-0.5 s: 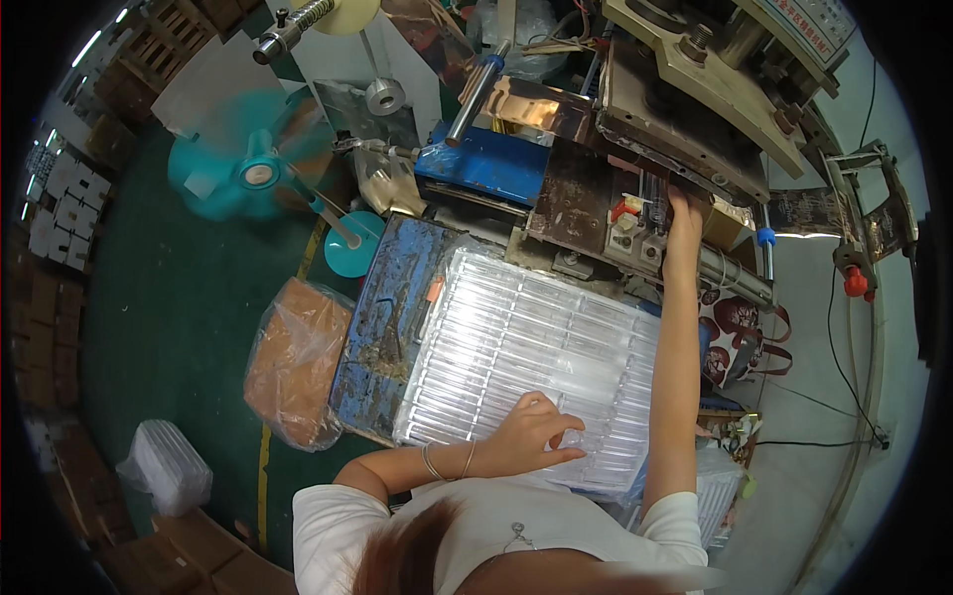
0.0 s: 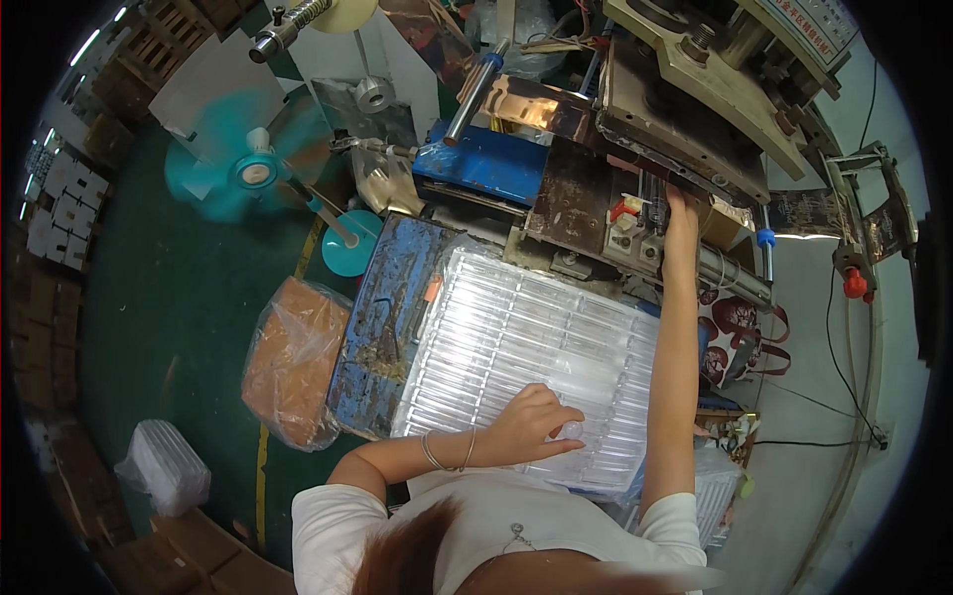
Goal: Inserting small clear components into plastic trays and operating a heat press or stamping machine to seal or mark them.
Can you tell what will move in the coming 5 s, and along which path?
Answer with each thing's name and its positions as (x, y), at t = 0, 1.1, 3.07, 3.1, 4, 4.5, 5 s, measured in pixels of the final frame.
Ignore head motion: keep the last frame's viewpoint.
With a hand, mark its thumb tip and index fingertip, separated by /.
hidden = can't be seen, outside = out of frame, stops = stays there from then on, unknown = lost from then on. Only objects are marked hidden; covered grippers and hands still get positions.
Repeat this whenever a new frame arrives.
clear plastic tube: (561, 412) (613, 371) hidden hidden hidden hidden hidden
clear plastic tube: hidden hidden (564, 421) (563, 425) (581, 471) (579, 464) (577, 457)
left hand: (576, 446)/(578, 423) (614, 390)/(615, 367) (582, 436)/(579, 410) (581, 439)/(577, 413) (589, 469)/(591, 470) (583, 459)/(587, 464) (581, 457)/(583, 459)
right hand: (673, 185)/(671, 176) (681, 336)/(684, 324) (662, 183)/(667, 185) (662, 182)/(666, 185) (671, 180)/(674, 171) stops

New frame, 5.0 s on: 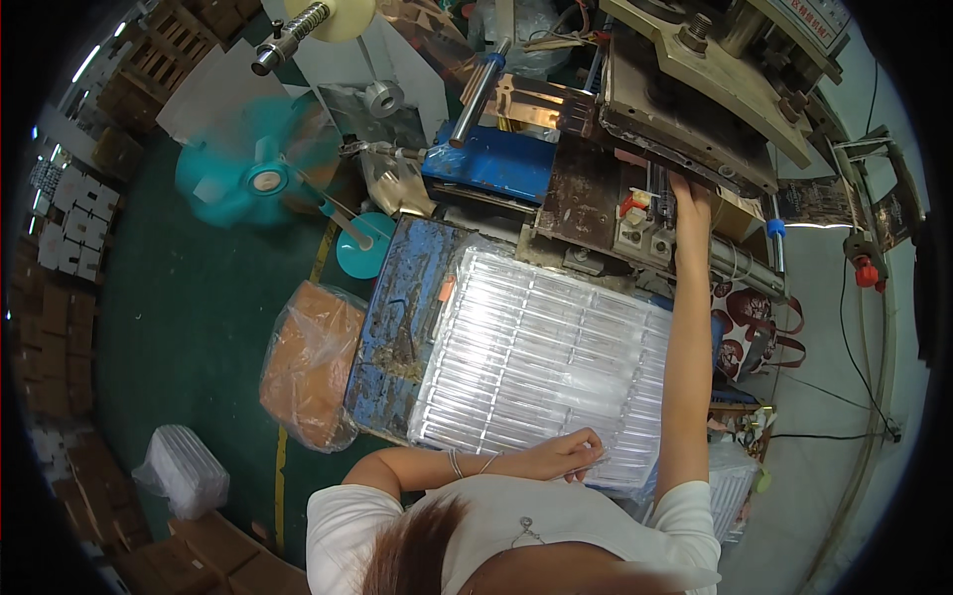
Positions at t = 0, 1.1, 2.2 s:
left hand: (596, 453)/(598, 455) (593, 452)/(596, 440) (577, 389)/(597, 375)
right hand: (678, 173)/(678, 166) (678, 173)/(679, 165) (600, 430)/(606, 414)

